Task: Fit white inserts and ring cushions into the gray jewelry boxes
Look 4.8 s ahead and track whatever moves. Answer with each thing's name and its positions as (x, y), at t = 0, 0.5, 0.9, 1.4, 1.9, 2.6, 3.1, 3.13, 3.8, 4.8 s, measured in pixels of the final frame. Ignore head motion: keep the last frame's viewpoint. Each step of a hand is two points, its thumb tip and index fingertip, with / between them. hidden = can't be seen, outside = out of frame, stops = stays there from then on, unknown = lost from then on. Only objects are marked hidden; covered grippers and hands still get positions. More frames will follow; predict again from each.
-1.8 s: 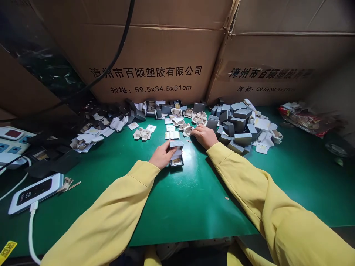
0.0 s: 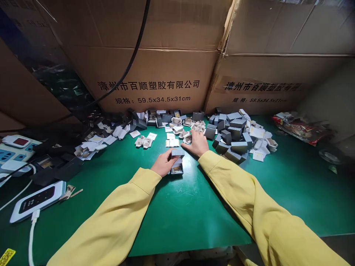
gray hinged jewelry box: (177, 162) (161, 153) (161, 152) (161, 153) (164, 158) (165, 155) (166, 156) (165, 156) stops
white molded insert: (187, 138) (183, 148) (182, 149) (179, 149) (181, 150) (181, 148) (180, 149) (180, 149) (182, 150) (177, 150)
left hand: (180, 155)/(181, 154) (164, 142)/(174, 144) (160, 142)/(171, 142) (161, 143)/(170, 144) (165, 145)/(178, 145) (166, 145)/(176, 144) (165, 144)/(175, 143) (165, 144)/(175, 142) (162, 144)/(170, 141) (161, 144)/(171, 141)
right hand: (184, 143)/(190, 133) (187, 153)/(187, 142) (187, 156)/(185, 144) (185, 156)/(184, 144) (185, 157)/(182, 147) (184, 156)/(188, 134) (185, 151)/(186, 144) (185, 151)/(186, 144) (189, 144)/(189, 145) (180, 150)/(185, 147)

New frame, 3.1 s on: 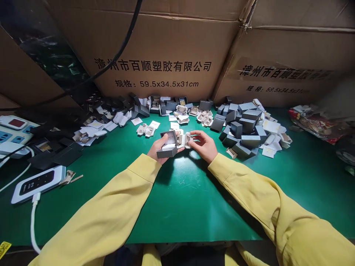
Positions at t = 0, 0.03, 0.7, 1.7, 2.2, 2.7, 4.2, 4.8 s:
gray hinged jewelry box: (168, 146) (168, 146) (166, 143) (165, 145) (164, 144) (164, 145) (174, 152) (172, 154)
left hand: (168, 134)/(178, 132) (168, 133)/(178, 132) (165, 133)/(173, 130) (164, 132)/(174, 130) (163, 132)/(173, 129) (164, 132)/(174, 130) (176, 143)/(180, 136) (176, 146)/(183, 143)
right hand: (189, 142)/(190, 135) (189, 142)/(191, 135) (194, 135)/(194, 135) (184, 140)/(189, 138) (184, 141)/(188, 139) (183, 142)/(187, 141) (188, 135)/(189, 143) (187, 139)/(184, 141)

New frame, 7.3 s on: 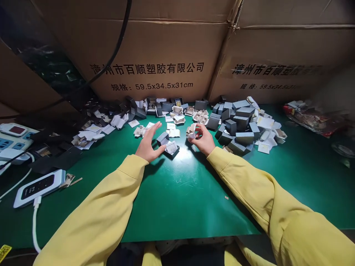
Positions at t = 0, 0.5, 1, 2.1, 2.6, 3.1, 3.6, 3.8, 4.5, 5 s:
left hand: (165, 147)/(162, 124) (174, 147)/(173, 144) (164, 136)/(163, 135) (159, 138)/(160, 134) (161, 145)/(166, 138) (162, 143)/(160, 142) (163, 142)/(158, 146) (162, 143)/(158, 144) (164, 143)/(163, 137) (160, 142)/(162, 137)

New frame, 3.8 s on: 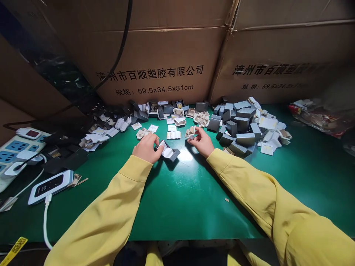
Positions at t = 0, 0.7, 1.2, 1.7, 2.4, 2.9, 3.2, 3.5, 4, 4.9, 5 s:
gray hinged jewelry box: (169, 152) (167, 152) (166, 152) (165, 150) (163, 150) hidden hidden hidden (165, 160) stops
white molded insert: (191, 134) (191, 134) (191, 134) (192, 133) (187, 137) (179, 143) (179, 144) (177, 144) (176, 146) (181, 142) (181, 142)
left hand: (162, 145)/(159, 145) (164, 144)/(163, 139) (160, 144)/(162, 139) (163, 145)/(158, 132) (163, 144)/(164, 136) (175, 154)/(175, 151) (175, 154)/(176, 152) (170, 151)/(175, 151) (168, 150)/(170, 153) (171, 151)/(175, 152) (171, 152)/(176, 152)
right hand: (189, 141)/(190, 129) (189, 141)/(190, 130) (188, 141)/(190, 130) (188, 140)/(191, 128) (185, 146)/(186, 124) (179, 150)/(177, 134) (179, 150)/(176, 138) (178, 150)/(175, 142) (178, 150)/(174, 147) (179, 149)/(178, 144) (179, 149)/(177, 144)

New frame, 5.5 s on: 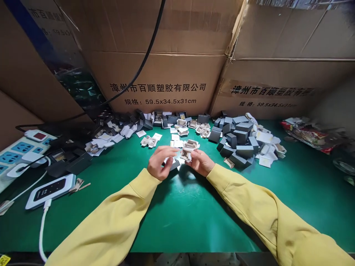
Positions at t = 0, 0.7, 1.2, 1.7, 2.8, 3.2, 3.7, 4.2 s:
white molded insert: (189, 149) (192, 146) (190, 148) (182, 158) stops
left hand: (172, 158)/(177, 156) (168, 168)/(174, 155) (175, 166)/(177, 155) (175, 167)/(175, 147) (176, 166)/(177, 147) stops
right hand: (190, 152)/(184, 149) (194, 148)/(189, 145) (187, 156)/(185, 147) (181, 167)/(179, 160) (181, 169)/(181, 163) (185, 169)/(182, 163) stops

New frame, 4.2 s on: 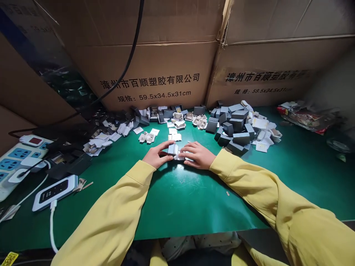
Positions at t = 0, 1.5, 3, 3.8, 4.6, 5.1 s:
gray hinged jewelry box: (174, 151) (173, 152) (172, 155) (171, 155) (170, 155) (181, 152)
left hand: (174, 157)/(175, 142) (174, 158)/(175, 142) (172, 159)/(176, 154) (173, 159)/(175, 154) (173, 159)/(175, 151) (179, 161)/(176, 156)
right hand: (184, 163)/(179, 157) (181, 160)/(178, 160) (174, 162)/(173, 158) (175, 161)/(174, 159) (179, 167)/(171, 160) (185, 148)/(183, 143)

